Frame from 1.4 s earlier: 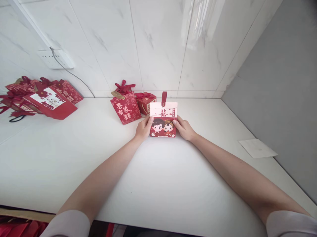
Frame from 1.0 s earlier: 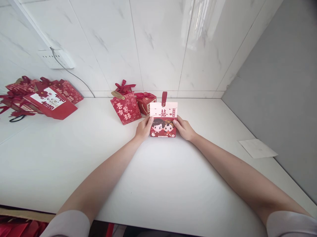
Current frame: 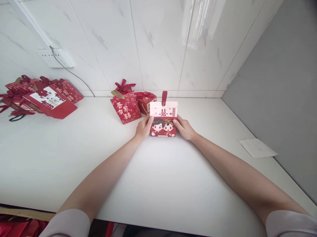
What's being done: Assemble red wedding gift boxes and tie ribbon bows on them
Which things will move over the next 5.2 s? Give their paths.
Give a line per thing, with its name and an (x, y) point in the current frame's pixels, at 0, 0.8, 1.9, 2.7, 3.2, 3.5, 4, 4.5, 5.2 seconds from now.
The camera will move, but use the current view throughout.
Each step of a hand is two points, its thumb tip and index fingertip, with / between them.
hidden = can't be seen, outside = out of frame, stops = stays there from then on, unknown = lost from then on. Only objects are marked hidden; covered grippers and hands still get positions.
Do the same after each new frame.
red and pink gift box with cartoon couple: (163, 119) (165, 120) (163, 122) (163, 122) (163, 122) (158, 115) stops
left hand: (152, 117)/(156, 120) (169, 136)/(158, 111) (160, 132)/(160, 113) (160, 130)/(160, 112) (160, 130)/(162, 113) (151, 118)/(153, 112) (149, 118)/(152, 115) (151, 115)/(156, 114) (151, 115)/(156, 115)
right hand: (173, 120)/(169, 118) (167, 126)/(163, 116) (168, 132)/(166, 114) (168, 132)/(166, 114) (167, 132)/(166, 114) (169, 125)/(170, 112) (170, 123)/(174, 126) (171, 120)/(169, 123) (170, 121)/(164, 121)

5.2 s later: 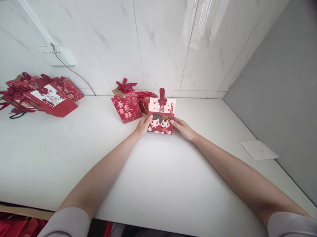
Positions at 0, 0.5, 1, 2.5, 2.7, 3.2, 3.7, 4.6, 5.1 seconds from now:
left hand: (152, 115)/(157, 114) (152, 115)/(157, 114) (152, 115)/(157, 114) (152, 115)/(158, 119) (160, 125)/(161, 121) (161, 128)/(160, 122) (161, 128)/(161, 122) (155, 119)/(159, 117) (162, 133)/(156, 109)
right hand: (171, 121)/(165, 121) (171, 121)/(165, 122) (171, 121)/(165, 121) (173, 121)/(167, 116) (172, 122)/(166, 118) (171, 123)/(167, 118) (169, 126)/(167, 119) (170, 130)/(173, 110) (168, 135)/(165, 119)

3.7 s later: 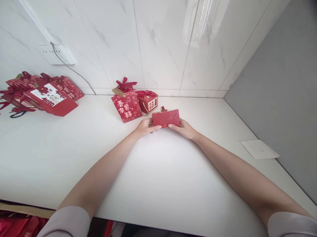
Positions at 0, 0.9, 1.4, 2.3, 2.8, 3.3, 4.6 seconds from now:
red and pink gift box with cartoon couple: (166, 118) (165, 113) (161, 121) (162, 123) (168, 127) (170, 137) (172, 136)
left hand: (161, 127)/(161, 121) (155, 118)/(159, 116) (162, 132)/(156, 108) (159, 132)/(164, 120) (161, 123)/(163, 118) (164, 127)/(169, 126) (163, 124)/(166, 128)
right hand: (170, 125)/(167, 118) (170, 129)/(173, 109) (168, 134)/(166, 118) (168, 135)/(171, 110) (191, 108)/(188, 93) (195, 109)/(188, 116) (195, 127)/(195, 128)

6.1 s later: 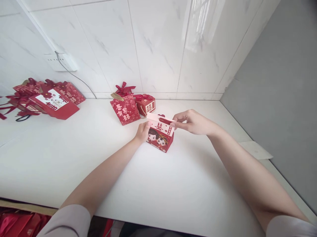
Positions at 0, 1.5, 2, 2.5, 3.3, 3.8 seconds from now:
red and pink gift box with cartoon couple: (160, 134) hidden hidden outside hidden hidden
right hand: (172, 125)/(176, 130) (147, 167)/(143, 160) (156, 167)/(150, 164) (160, 166)/(154, 162) (158, 169)/(153, 166) (152, 166)/(147, 166)

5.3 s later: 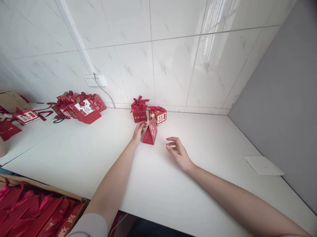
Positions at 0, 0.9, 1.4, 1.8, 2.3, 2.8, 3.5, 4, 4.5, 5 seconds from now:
red floral gift box with gold handle: (151, 132) (162, 146) (165, 149) (166, 150) (166, 150) stops
left hand: (143, 124)/(146, 123) (157, 132)/(156, 133) (165, 137)/(167, 138) (163, 136)/(169, 139) (165, 137)/(168, 142) (167, 138)/(169, 142) (167, 137)/(168, 142) (168, 143)/(168, 140) (166, 143)/(168, 142) (166, 144)/(168, 142)
right hand: (168, 146)/(168, 140) (175, 140)/(171, 138) (175, 147)/(174, 136) (173, 149)/(171, 137) (173, 148)/(171, 135) (174, 147)/(169, 140) (173, 147)/(172, 142) (177, 143)/(177, 136) (174, 144)/(176, 139) (173, 144)/(176, 137)

